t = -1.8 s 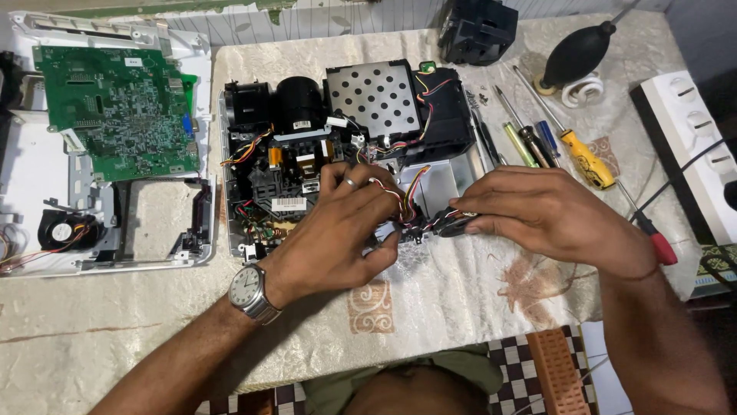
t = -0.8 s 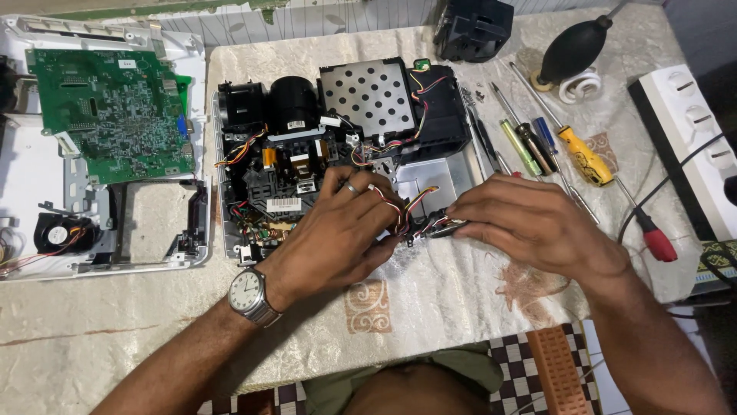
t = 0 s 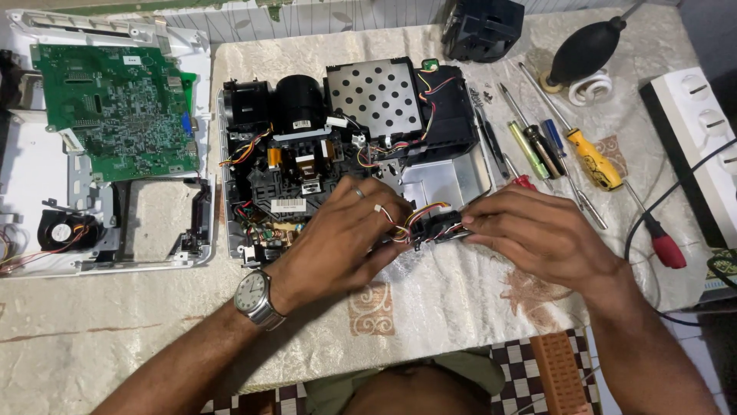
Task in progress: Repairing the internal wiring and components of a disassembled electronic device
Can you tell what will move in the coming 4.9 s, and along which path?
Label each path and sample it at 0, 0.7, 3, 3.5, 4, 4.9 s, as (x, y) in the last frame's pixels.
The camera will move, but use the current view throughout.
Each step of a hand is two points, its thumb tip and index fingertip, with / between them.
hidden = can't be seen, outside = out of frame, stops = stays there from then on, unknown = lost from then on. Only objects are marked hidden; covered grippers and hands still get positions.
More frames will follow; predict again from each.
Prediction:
small black blower fan: (67, 231) (67, 231) hidden (72, 221) (46, 243) (370, 251)
left hand: (407, 247)/(401, 225) (405, 245)/(396, 224) (76, 238)/(26, 222) (101, 226)/(34, 228) (85, 243)/outside (409, 297)/(368, 231)

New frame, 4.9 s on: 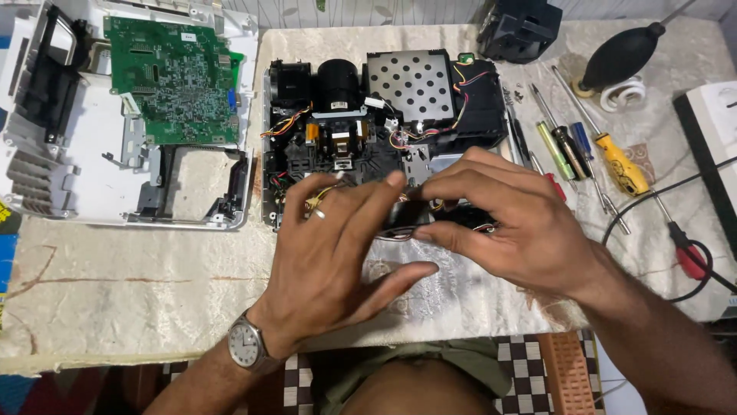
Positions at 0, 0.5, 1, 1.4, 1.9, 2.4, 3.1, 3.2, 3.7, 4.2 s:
small black blower fan: (397, 214) (377, 270) (412, 235) (425, 217) (428, 211) (437, 212) (435, 214) (436, 215) (428, 218) (428, 215)
black fan and bracket assembly with wires: (465, 218) (463, 221) (472, 212) (477, 210) (479, 212) (482, 212) (476, 215) stops
left hand: (431, 258)/(402, 186) (364, 286)/(379, 250) (411, 252)/(408, 223) (427, 236)/(421, 198) (433, 231)/(427, 195) (442, 231)/(438, 196) (436, 232)/(439, 195) (436, 232)/(438, 192) (423, 247)/(426, 187) (420, 241)/(432, 191)
right hand: (422, 238)/(415, 194) (487, 277)/(478, 214) (499, 235)/(492, 202) (502, 226)/(495, 196) (503, 219)/(494, 196) (505, 223)/(495, 197) (503, 233)/(498, 210) (503, 233)/(497, 209) (503, 236)/(496, 211) (499, 226)/(495, 202)

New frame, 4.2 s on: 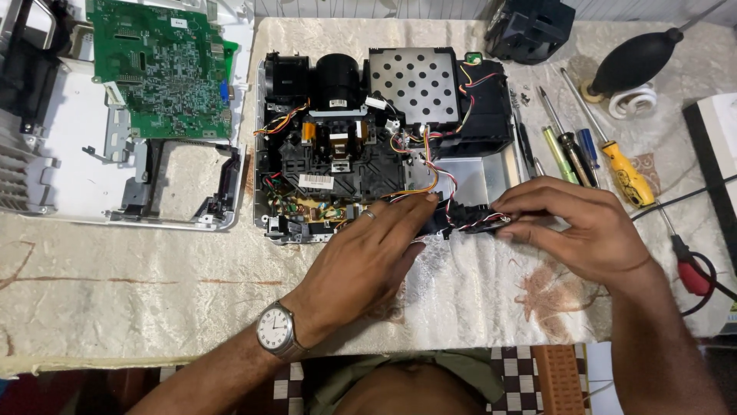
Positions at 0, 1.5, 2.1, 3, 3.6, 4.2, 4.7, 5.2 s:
left hand: (420, 249)/(434, 199) (379, 239)/(431, 211) (385, 241)/(431, 213) (373, 253)/(406, 213) (375, 244)/(411, 204) (382, 236)/(402, 221) (395, 233)/(398, 229) (399, 241)/(406, 219)
right hand: (502, 237)/(499, 211) (500, 242)/(502, 228) (500, 242)/(506, 230) (500, 242)/(506, 228) (501, 241)/(505, 232) (496, 248)/(504, 235) (502, 250)/(499, 238) (511, 248)/(497, 234)

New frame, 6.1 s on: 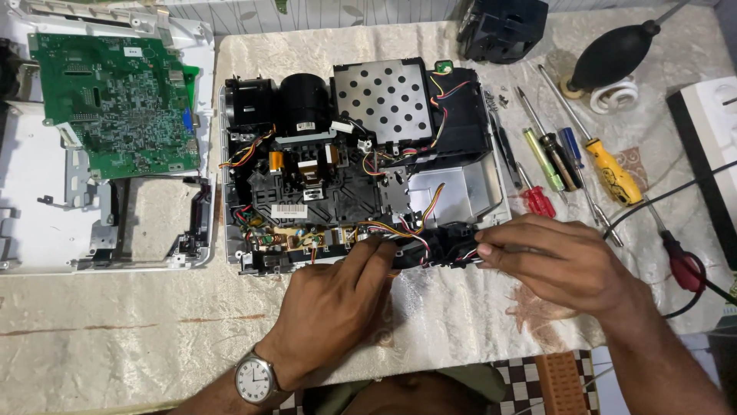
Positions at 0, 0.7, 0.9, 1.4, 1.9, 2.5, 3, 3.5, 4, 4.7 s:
left hand: (382, 273)/(391, 242) (372, 273)/(390, 243) (368, 268)/(391, 237) (362, 266)/(389, 227) (368, 270)/(389, 229) (373, 273)/(387, 227) (372, 261)/(391, 229) (380, 283)/(392, 228) (364, 296)/(401, 233) (378, 310)/(372, 243)
right hand: (487, 263)/(477, 250) (492, 285)/(474, 269) (487, 288)/(477, 274) (484, 268)/(477, 254) (489, 279)/(473, 267) (493, 291)/(472, 277) (485, 260)/(475, 240) (484, 255)/(482, 244) (483, 264)/(478, 247) (489, 274)/(485, 263)

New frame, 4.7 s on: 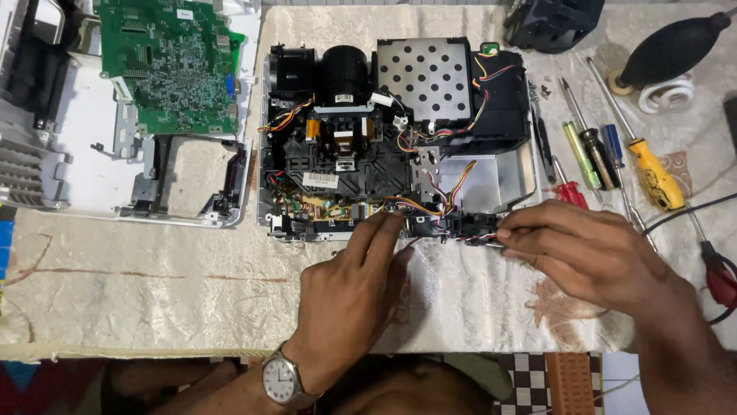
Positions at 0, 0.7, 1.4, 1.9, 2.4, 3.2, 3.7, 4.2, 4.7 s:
small black blower fan: (418, 226) (424, 227) (424, 224) (427, 231) (428, 230) (414, 224) (398, 219) (391, 221) (388, 232)
black fan and bracket assembly with wires: (474, 227) (472, 237) (477, 230) (471, 232) (470, 234) (485, 219) (489, 227) (484, 230) (475, 232)
left hand: (397, 285)/(398, 218) (406, 251)/(430, 225) (392, 264)/(427, 216) (404, 264)/(433, 228) (400, 265)/(432, 228) (391, 267)/(407, 212) (381, 229)/(389, 202) (380, 229)/(383, 203) (377, 237)/(384, 210)
right hand: (514, 259)/(511, 248) (523, 275)/(503, 259) (510, 259)/(507, 246) (488, 270)/(492, 234) (493, 264)/(494, 237) (516, 243)/(505, 207) (505, 242)/(502, 211) (502, 238)/(499, 212) (495, 232)/(491, 214)

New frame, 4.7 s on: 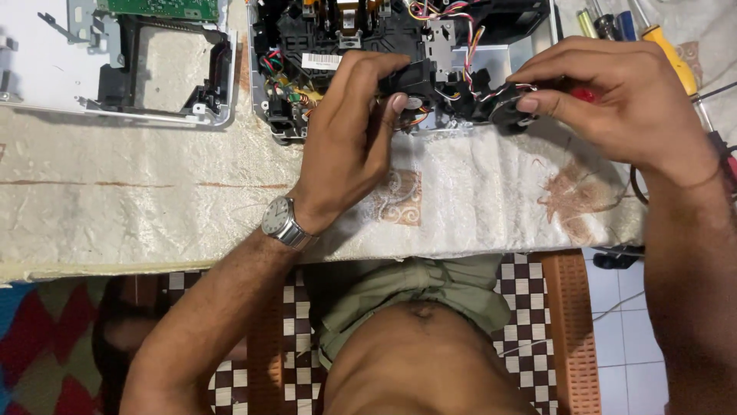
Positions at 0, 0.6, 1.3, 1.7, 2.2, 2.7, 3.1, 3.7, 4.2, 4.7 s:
small black blower fan: (410, 88) (416, 96) (424, 92) (438, 104) (448, 101) (442, 98) (443, 94) (441, 96) (443, 92) (445, 88)
black fan and bracket assembly with wires: (497, 106) (494, 106) (498, 102) (506, 91) (513, 86) (511, 85) stops
left hand: (399, 93)/(406, 61) (405, 101)/(412, 71) (411, 103)/(417, 72) (404, 141)/(436, 89) (404, 137)/(447, 84) (397, 133)/(438, 80) (404, 119)/(439, 79) (429, 117)/(443, 94) (418, 118)/(455, 85) (440, 115)/(450, 83)
right hand: (520, 102)/(516, 82) (516, 110)/(513, 86) (519, 113)/(510, 87) (537, 100)/(525, 74) (534, 97)/(525, 71) (539, 95)/(525, 68) (540, 94)/(525, 67) (537, 91)/(523, 66) (537, 98)/(526, 65) (536, 111)/(527, 75)

